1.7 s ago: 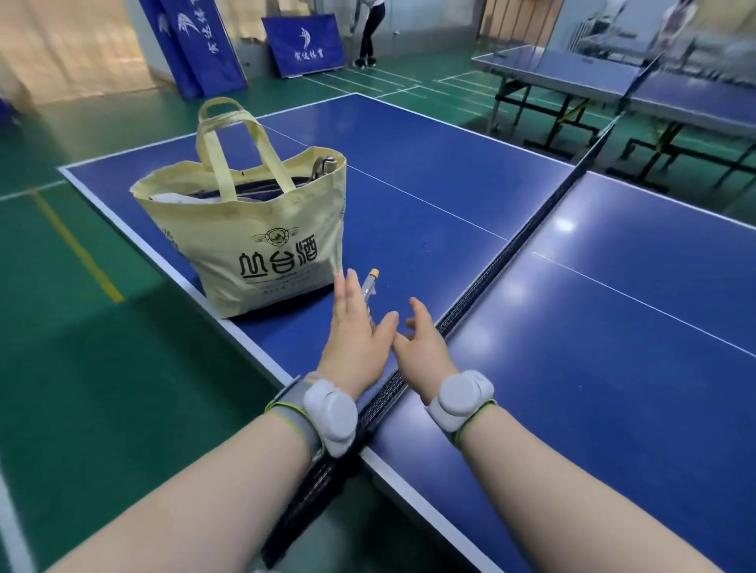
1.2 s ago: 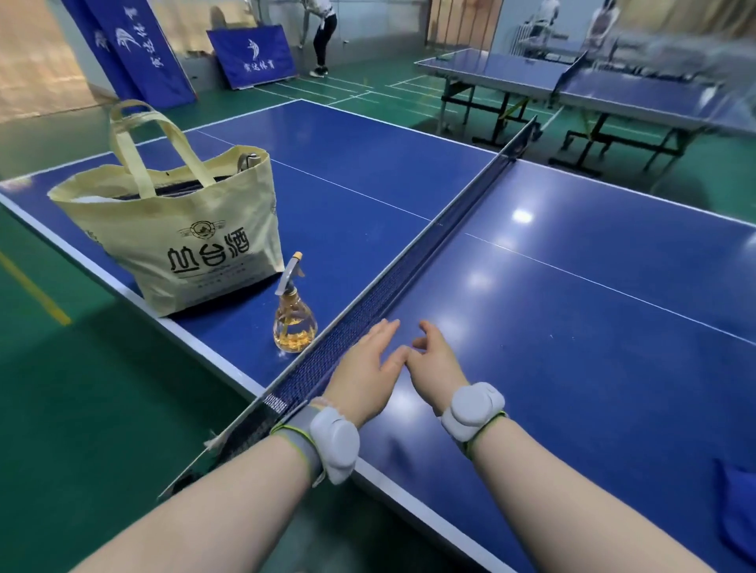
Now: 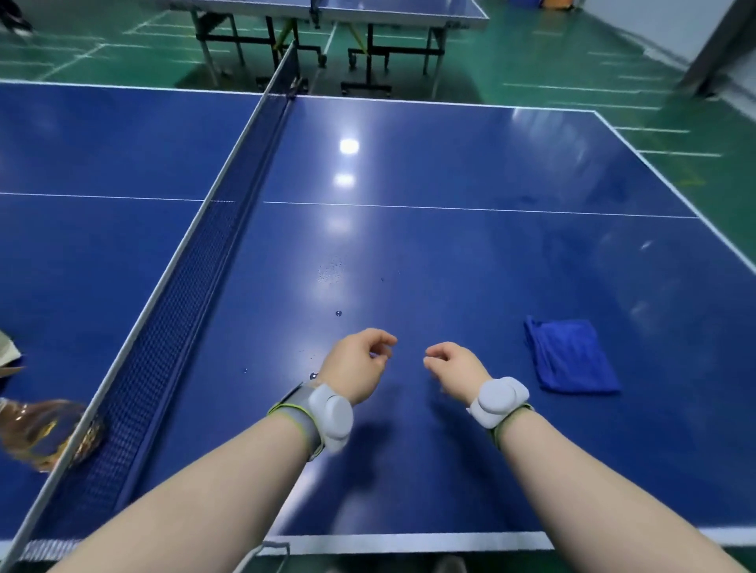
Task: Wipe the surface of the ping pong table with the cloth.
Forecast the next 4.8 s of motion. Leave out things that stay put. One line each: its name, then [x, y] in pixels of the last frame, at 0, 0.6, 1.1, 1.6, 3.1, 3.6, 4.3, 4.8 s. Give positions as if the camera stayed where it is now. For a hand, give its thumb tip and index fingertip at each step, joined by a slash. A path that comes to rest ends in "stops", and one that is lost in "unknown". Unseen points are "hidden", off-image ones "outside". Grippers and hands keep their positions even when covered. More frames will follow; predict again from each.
blue cleaning cloth: [572, 356] [573, 351] [567, 363] [535, 436] [505, 480] [494, 472] [476, 432] [518, 391]
left hand: [381, 352]/[395, 342] [443, 380]/[429, 369] [432, 405]/[425, 399] [424, 457]/[416, 449] [348, 510]/[344, 493] [316, 505]/[332, 483] [322, 459]/[326, 442] [315, 436]/[328, 428]
right hand: [429, 361]/[427, 355] [548, 351]/[547, 329] [527, 363]/[534, 339] [489, 441]/[496, 405] [464, 480]/[469, 440] [448, 458]/[464, 423] [437, 434]/[446, 398] [478, 381]/[494, 358]

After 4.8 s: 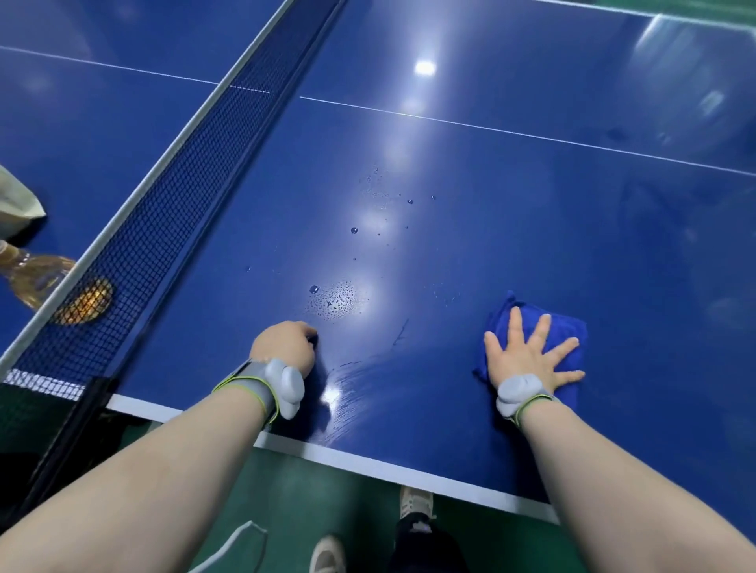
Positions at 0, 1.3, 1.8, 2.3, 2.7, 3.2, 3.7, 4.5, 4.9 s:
blue cleaning cloth: [533, 351] [603, 309] [526, 293] [420, 301] [498, 308] [585, 307] [538, 260] [543, 233] [547, 217]
left hand: [298, 345]/[315, 342] [387, 280]/[373, 253] [367, 273]/[334, 225] [351, 259]/[336, 223] [358, 253]/[353, 225] [381, 245]/[378, 228] [379, 245]/[378, 240] [396, 217]/[396, 218] [389, 205]/[393, 210]
right hand: [489, 331]/[516, 311] [561, 297]/[588, 282] [485, 287]/[504, 262] [382, 310]/[388, 278] [458, 296]/[484, 274] [546, 288]/[577, 279] [498, 244]/[523, 228] [507, 225]/[529, 208] [511, 205]/[536, 191]

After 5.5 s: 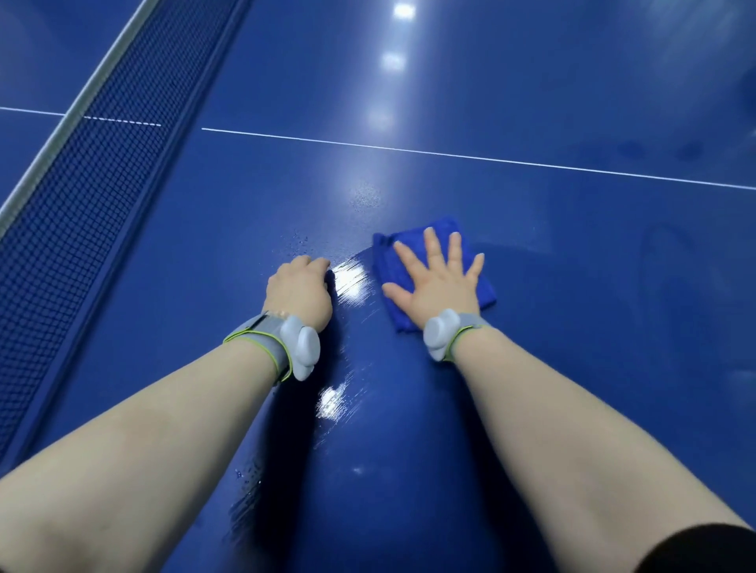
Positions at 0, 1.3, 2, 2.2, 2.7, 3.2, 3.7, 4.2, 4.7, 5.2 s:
blue cleaning cloth: [432, 274] [499, 205] [398, 185] [331, 202] [409, 177] [239, 193] [325, 165] [244, 181] [263, 231] [289, 256]
left hand: [313, 281]/[323, 267] [287, 245]/[304, 240] [276, 243]/[296, 223] [268, 244]/[298, 231] [177, 256]/[198, 236] [185, 254]/[208, 229] [168, 246]/[169, 228] [155, 226]/[152, 200] [157, 252]/[129, 209] [165, 334]/[164, 295]
right hand: [386, 285]/[401, 243] [456, 205]/[489, 172] [360, 190]/[387, 153] [305, 219]/[308, 176] [381, 177]/[408, 152] [218, 209]/[220, 171] [297, 165]/[333, 144] [218, 194]/[236, 158] [234, 245]/[260, 203] [257, 267]/[289, 228]

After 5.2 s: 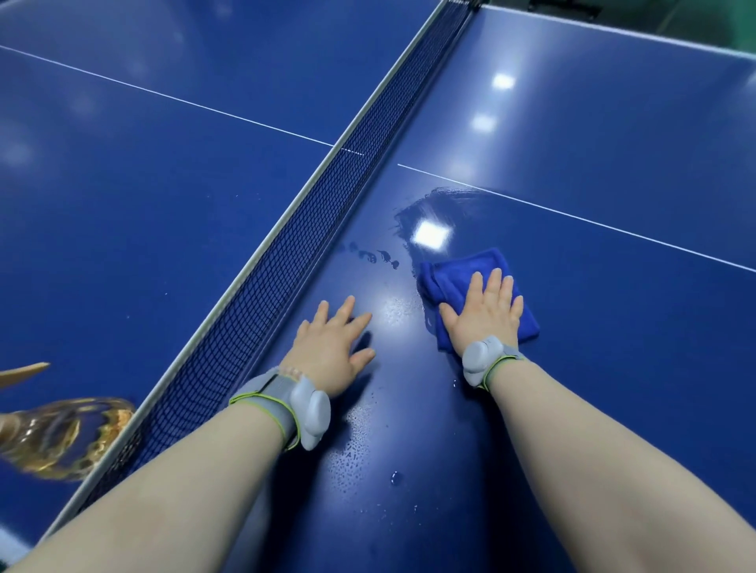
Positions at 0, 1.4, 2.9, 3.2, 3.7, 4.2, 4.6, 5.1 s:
blue cleaning cloth: [477, 300] [425, 385] [427, 245] [407, 229] [462, 193] [371, 209] [469, 191] [352, 262]
left hand: [371, 348]/[368, 310] [360, 384]/[349, 339] [345, 280]/[346, 261] [357, 266]/[357, 251] [348, 255]/[354, 258] [345, 256]/[354, 254] [345, 263]/[349, 266] [318, 291]/[317, 299]
right hand: [446, 303]/[481, 273] [382, 404]/[404, 346] [390, 250]/[412, 219] [382, 241]/[387, 210] [430, 190]/[459, 171] [344, 219]/[343, 193] [436, 192]/[467, 174] [330, 283]/[325, 244]

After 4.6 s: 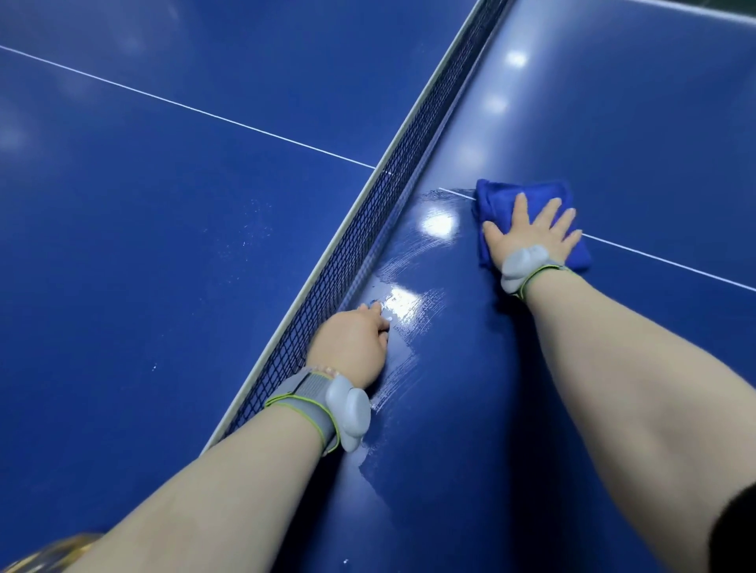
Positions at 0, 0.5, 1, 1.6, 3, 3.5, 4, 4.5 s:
blue cleaning cloth: [530, 226] [388, 325] [490, 316] [384, 398] [531, 552] outside outside outside
left hand: [380, 329]/[383, 327] [348, 376]/[346, 380] [317, 454]/[316, 459] [293, 515]/[284, 512] outside outside outside outside
right hand: [489, 226]/[526, 202] [362, 355]/[353, 301] [439, 322]/[476, 281] [355, 437]/[353, 369] [464, 530]/[526, 490] outside/[265, 547] outside outside

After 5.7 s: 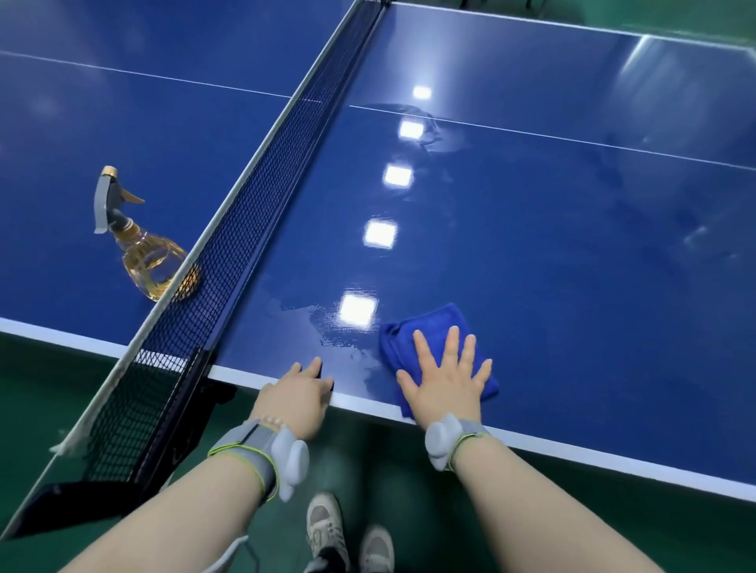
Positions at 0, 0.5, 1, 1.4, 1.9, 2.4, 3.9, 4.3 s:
blue cleaning cloth: [436, 359] [496, 376] [295, 367] [390, 321] [263, 349] [334, 269] [294, 376] [256, 412]
left hand: [322, 391]/[329, 388] [307, 412]/[325, 374] [234, 395]/[229, 390] [214, 382]/[209, 384] [202, 376]/[205, 370] [188, 376]/[200, 372] [200, 420]/[212, 405] [184, 449]/[192, 417]
right hand: [400, 369]/[420, 330] [448, 368]/[490, 344] [266, 393]/[271, 350] [354, 320]/[383, 292] [233, 385]/[232, 343] [300, 275]/[323, 245] [294, 406]/[263, 363] [269, 428]/[257, 405]

